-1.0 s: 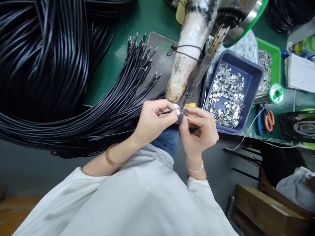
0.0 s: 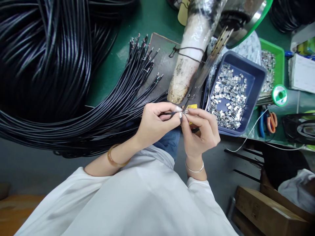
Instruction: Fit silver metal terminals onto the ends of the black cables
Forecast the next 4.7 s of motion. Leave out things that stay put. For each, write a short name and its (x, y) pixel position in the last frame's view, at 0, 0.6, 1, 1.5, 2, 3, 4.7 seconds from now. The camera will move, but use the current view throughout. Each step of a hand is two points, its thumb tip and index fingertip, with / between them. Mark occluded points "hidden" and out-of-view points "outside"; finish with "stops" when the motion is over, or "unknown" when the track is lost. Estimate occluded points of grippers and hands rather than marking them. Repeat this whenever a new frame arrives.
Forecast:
black cable: (167, 113) (164, 122) (162, 121) (165, 115) (165, 116) (164, 129) hidden
silver metal terminal: (184, 113) (184, 122) (183, 119) (181, 113) (181, 113) (181, 124) hidden
thin silver solder wire: (247, 138) (247, 142) (247, 142) (247, 141) (248, 138) (246, 146) (252, 138)
left hand: (180, 116)/(182, 116) (181, 125)/(180, 127) (181, 123)/(181, 124) (179, 116)/(181, 118) (178, 115)/(183, 116) (175, 129)/(184, 127) (170, 144)/(172, 140)
right hand: (183, 117)/(184, 118) (188, 121)/(187, 120) (204, 129)/(207, 125) (184, 121)/(185, 122) (183, 123)/(185, 124) (181, 127)/(181, 130) (247, 143)/(254, 145)

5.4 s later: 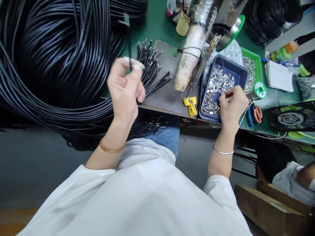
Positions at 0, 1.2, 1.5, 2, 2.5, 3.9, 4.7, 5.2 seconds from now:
black cable: (130, 56) (176, 112) (174, 108) (174, 107) (174, 108) (173, 100) stops
silver metal terminal: hidden (188, 112) (195, 104) (188, 109) (187, 109) (187, 100) stops
left hand: (147, 62)/(142, 74) (190, 113)/(183, 119) (187, 109)/(184, 110) (189, 111)/(183, 112) (189, 113)/(183, 115) (186, 100)/(184, 102) stops
right hand: (225, 95)/(225, 96) (188, 113)/(188, 111) (201, 112)/(199, 108) (190, 110)/(190, 107) (190, 109)/(189, 108) (188, 107)/(189, 105) stops

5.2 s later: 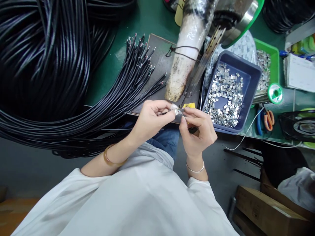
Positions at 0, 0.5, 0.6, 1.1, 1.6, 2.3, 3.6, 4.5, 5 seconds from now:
black cable: (163, 111) (164, 112) (164, 112) (163, 119) (164, 115) (162, 124) (164, 117) (154, 130) (161, 127)
silver metal terminal: (181, 111) (181, 112) (181, 112) (183, 114) (180, 111) (183, 118) (182, 116) (175, 123) (182, 119)
thin silver solder wire: (245, 136) (244, 135) (244, 134) (244, 138) (244, 137) (244, 140) (245, 135) (239, 141) (241, 144)
left hand: (178, 113)/(179, 115) (178, 113)/(179, 116) (178, 113)/(178, 116) (181, 118)/(180, 120) (179, 114)/(177, 117) (177, 121)/(175, 128) (177, 115)/(178, 120) (173, 128)/(173, 134) (174, 124)/(179, 123)
right hand: (182, 119)/(183, 120) (181, 119)/(182, 120) (181, 120)/(183, 119) (186, 118)/(187, 117) (182, 116)/(182, 115) (186, 118)/(186, 119) (183, 121)/(184, 120) (174, 128)/(174, 128) (203, 128)/(206, 121)

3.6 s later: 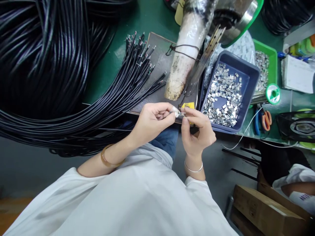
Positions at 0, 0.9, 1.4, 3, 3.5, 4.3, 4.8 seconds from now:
black cable: (164, 115) (153, 129) (160, 126) (148, 173) (159, 203) hidden hidden
black cable: hidden hidden hidden hidden hidden (146, 99) (98, 94)
silver metal terminal: (182, 115) (174, 123) (181, 119) hidden hidden hidden hidden
thin silver solder wire: (243, 134) (237, 140) (239, 143) (273, 154) (276, 167) (256, 145) (278, 115)
left hand: (177, 115)/(177, 119) (172, 127)/(172, 133) (173, 124)/(178, 123) (135, 158)/(130, 156) unknown
right hand: (182, 120)/(183, 119) (173, 127)/(173, 127) (202, 127)/(205, 120) (207, 125)/(199, 122) (236, 131)/(220, 126) (228, 103)/(226, 106) (232, 112)/(230, 115)

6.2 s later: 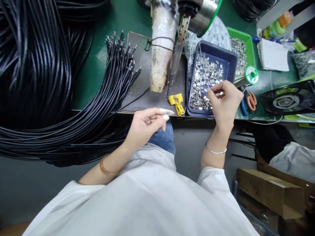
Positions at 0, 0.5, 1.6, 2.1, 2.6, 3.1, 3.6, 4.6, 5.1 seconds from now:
black cable: (155, 118) (150, 113) (152, 116) (151, 109) (151, 106) (150, 102) (151, 105) (153, 107) (154, 113)
silver metal terminal: hidden hidden (170, 106) (171, 105) (168, 104) (167, 100) (167, 102) (168, 103) (168, 106)
thin silver solder wire: (237, 103) (235, 105) (222, 120) (222, 120) (225, 118) (223, 116) stops
left hand: (167, 117)/(169, 114) (167, 112)/(166, 112) (168, 111)/(165, 118) (166, 110)/(166, 111) (167, 106)/(167, 108) (165, 101)/(165, 103) (165, 104)/(166, 105) (169, 106)/(167, 108) (163, 111)/(167, 111)
right hand: (209, 91)/(210, 94) (205, 93)/(204, 94) (175, 112)/(172, 110) (179, 113)/(178, 111) (172, 111)/(172, 115) (172, 107)/(171, 109) stops

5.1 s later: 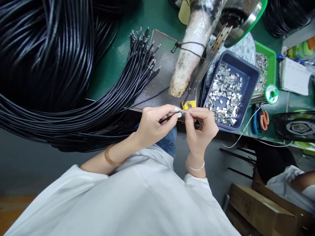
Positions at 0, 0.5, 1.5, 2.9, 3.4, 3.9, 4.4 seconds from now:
black cable: (150, 98) (150, 98) (150, 98) (150, 98) (162, 112) (161, 117) (167, 119)
thin silver solder wire: (242, 134) (241, 133) (243, 131) (255, 113) (254, 117) (243, 136) (247, 137)
right hand: (187, 115)/(187, 115) (187, 118)/(188, 118) (183, 115)/(185, 116) (247, 123)/(261, 119) (220, 100)/(224, 103) (192, 115)/(194, 117) (186, 118)/(184, 118)

